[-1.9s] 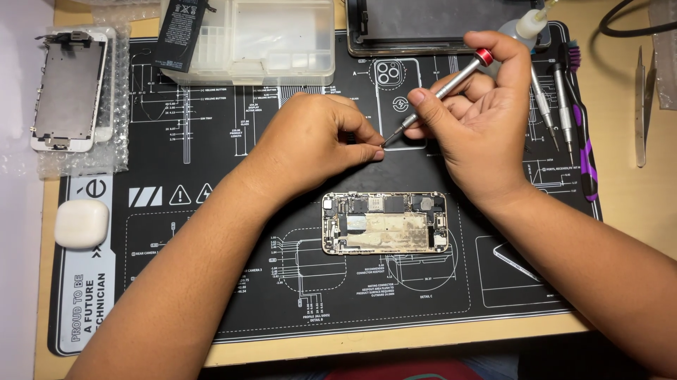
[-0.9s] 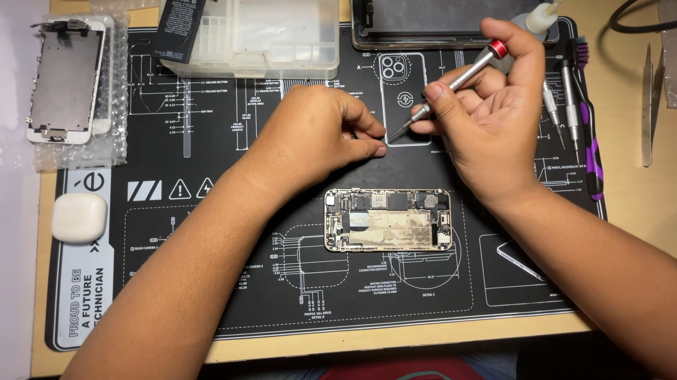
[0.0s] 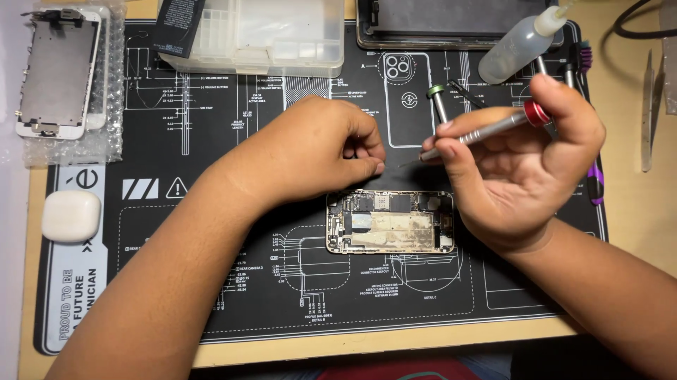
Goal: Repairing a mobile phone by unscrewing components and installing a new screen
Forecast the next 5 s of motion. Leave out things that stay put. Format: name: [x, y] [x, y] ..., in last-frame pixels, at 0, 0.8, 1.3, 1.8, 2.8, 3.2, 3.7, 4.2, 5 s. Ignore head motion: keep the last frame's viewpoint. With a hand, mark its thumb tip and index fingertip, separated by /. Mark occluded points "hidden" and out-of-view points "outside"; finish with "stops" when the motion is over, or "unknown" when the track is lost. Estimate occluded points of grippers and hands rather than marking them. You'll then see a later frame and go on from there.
red-capped precision screwdriver: [476, 136] [446, 166] [440, 166] [437, 165] [434, 167] [432, 168] stops
left hand: [377, 167]/[376, 168] [367, 178]/[369, 190] [364, 177]/[366, 191] [363, 176]/[369, 190] [360, 175]/[367, 190] [364, 177]/[368, 190] [359, 177]/[369, 192] [365, 180]/[361, 193] [369, 182]/[357, 192]
right hand: [447, 143]/[539, 93] [416, 177]/[485, 129] [410, 179]/[478, 129] [406, 179]/[471, 128] [399, 186]/[466, 132] [395, 186]/[464, 137] [403, 187]/[465, 134] [412, 187]/[465, 134] [412, 185]/[458, 133]

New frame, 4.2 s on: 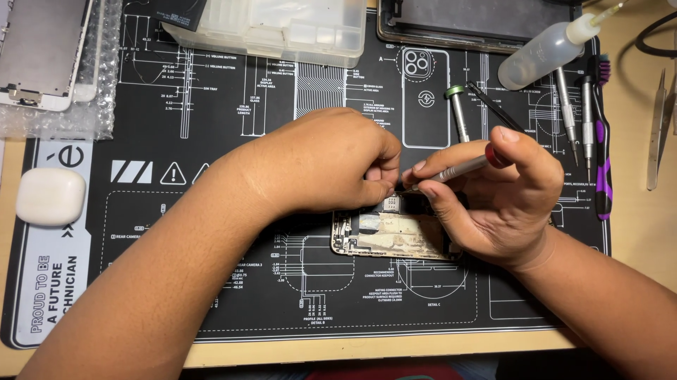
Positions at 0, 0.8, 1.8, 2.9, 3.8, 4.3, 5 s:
red-capped precision screwdriver: [458, 170] [455, 167] [448, 180] [433, 189] [436, 194] [436, 195] [435, 189]
left hand: [377, 178]/[371, 191] [381, 180]/[368, 190] [375, 179]/[376, 192] [375, 180]/[367, 192] [415, 207]/[409, 193] [406, 200]/[423, 202] [421, 207]/[425, 198]
right hand: [429, 189]/[503, 137] [431, 188]/[496, 136] [419, 198]/[486, 159] [439, 202]/[455, 177] [438, 205]/[458, 187] [447, 201]/[460, 190] [429, 196]/[461, 175]

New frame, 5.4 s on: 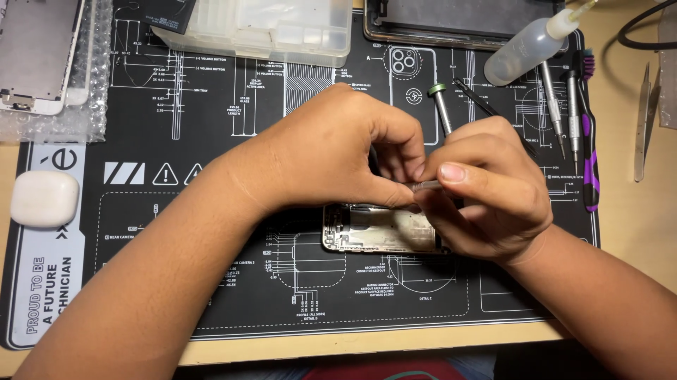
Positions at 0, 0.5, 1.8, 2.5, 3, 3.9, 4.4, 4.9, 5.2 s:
red-capped precision screwdriver: [425, 185] [421, 184] [420, 160] [429, 153] [430, 158] [432, 169] [438, 159] [373, 35] [427, 61]
left hand: [411, 200]/[410, 185] [391, 192]/[402, 190] [376, 185]/[464, 127] [421, 167]/[498, 114] [422, 170]/[509, 135] [417, 181]/[483, 174] [440, 168]/[494, 139] [400, 46]/[394, 23] [404, 90]/[404, 57]
right hand: [427, 197]/[452, 173] [419, 182]/[420, 178] [409, 193]/[417, 192] [416, 192]/[421, 187] [417, 194]/[429, 196] [418, 197]/[423, 192] [417, 194]/[420, 188] [391, 257]/[387, 184] [387, 252]/[385, 180]

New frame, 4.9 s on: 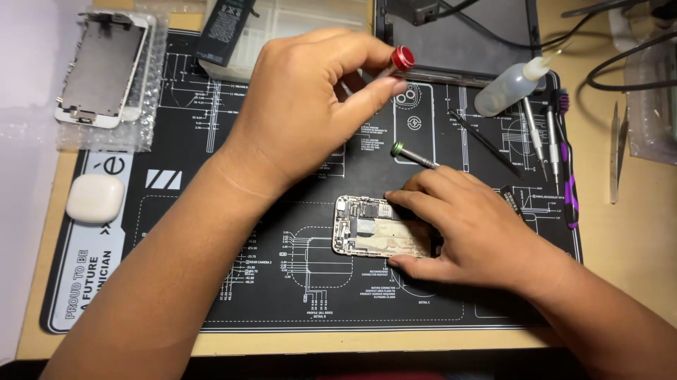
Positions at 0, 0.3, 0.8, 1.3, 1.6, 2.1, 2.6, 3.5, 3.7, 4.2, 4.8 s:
red-capped precision screwdriver: [381, 76] [423, 96] [407, 111] [379, 106] stops
opened phone body: [389, 228] [390, 228] [393, 231] [388, 227] [392, 229] [413, 239] [413, 239] [401, 221] [403, 222] [400, 225] [391, 225]
black phone battery: [224, 28] [224, 28] [224, 28] [229, 27] [219, 20] [401, 216] [393, 238] [392, 231] stops
left hand: [401, 85]/[397, 68] [404, 119]/[404, 92] [390, 109]/[395, 111] [232, 17]/[179, 15] [202, 42]/[186, 25] [368, 208]/[359, 218] [375, 242]/[361, 253] [366, 244]/[369, 237] [368, 245]/[372, 240] [358, 248]/[370, 240] [354, 247]/[368, 241]
right hand: [391, 262]/[388, 197] [388, 258]/[387, 194] [386, 259]/[385, 193] [381, 256]/[380, 188] [384, 251]/[385, 192] [429, 226]/[430, 198] [429, 255]/[424, 246] [414, 249]/[413, 214] [412, 249]/[414, 215] [418, 251]/[413, 215] [422, 247]/[411, 212]

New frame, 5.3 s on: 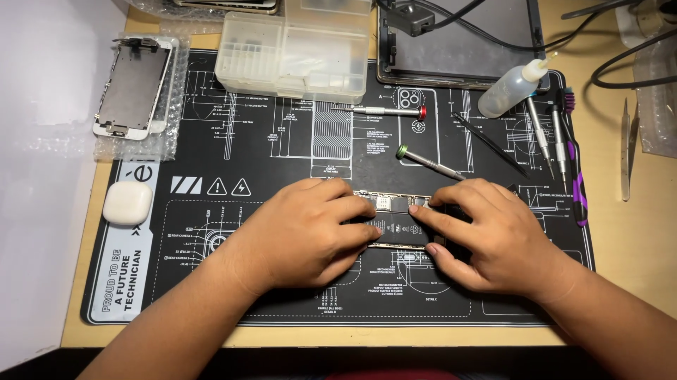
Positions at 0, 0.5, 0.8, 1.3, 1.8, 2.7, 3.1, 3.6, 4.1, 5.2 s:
opened phone body: [391, 218] [393, 217] [392, 216] [393, 214] [392, 217] [399, 231] [398, 234] [373, 218] [366, 213] [362, 220]
black phone battery: [392, 229] [395, 228] [399, 226] [397, 228] [398, 227] [356, 222] stops
white phone screen assembly with metal back: [133, 88] [133, 88] [133, 88] [133, 88] [133, 88] [143, 83] [138, 76] [237, 49] [312, 113] [323, 107]
left hand: [367, 245]/[366, 237] [374, 229]/[360, 238] [389, 251]/[398, 236] [387, 251]/[406, 234] [381, 252]/[400, 231] [170, 104]/[109, 96] [171, 108]/[96, 90] [226, 65]/[199, 32] [312, 93]/[305, 72] [354, 148]/[325, 92]
right hand: [428, 244]/[416, 212] [415, 248]/[416, 210] [415, 248]/[416, 207] [416, 249]/[413, 212] [415, 250]/[413, 206] [415, 251]/[414, 207] [411, 256]/[406, 200] [369, 238]/[399, 198] [357, 232]/[401, 209] [378, 199]/[385, 160]

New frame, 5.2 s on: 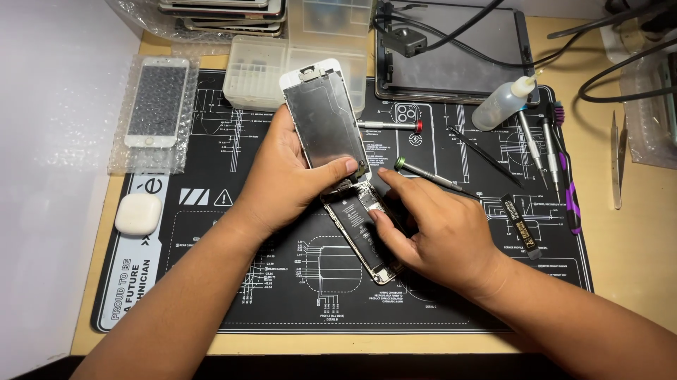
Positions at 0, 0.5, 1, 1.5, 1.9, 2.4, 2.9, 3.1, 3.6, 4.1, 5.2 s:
white phone screen assembly with metal back: [325, 123] [325, 127] [336, 148] [338, 157] [341, 153] [341, 152] [349, 158] [350, 159] [364, 183] [358, 171] [355, 167]
left hand: [354, 162]/[326, 109] [356, 163]/[330, 123] [352, 171]/[337, 135] [356, 169]/[347, 141] [356, 168]/[349, 147] [351, 168]/[345, 151] [349, 173]/[359, 147] [352, 175]/[361, 149] [349, 189]/[372, 168] [355, 180]/[365, 161] [359, 178]/[360, 162]
right hand: [378, 210]/[383, 172] [374, 209]/[370, 171] [373, 210]/[364, 181] [368, 215]/[360, 179] [367, 215]/[363, 189] [365, 213]/[364, 188] [365, 215]/[362, 182] [365, 215]/[363, 185] [367, 223]/[364, 191] [366, 216]/[363, 191] [366, 217]/[359, 187]

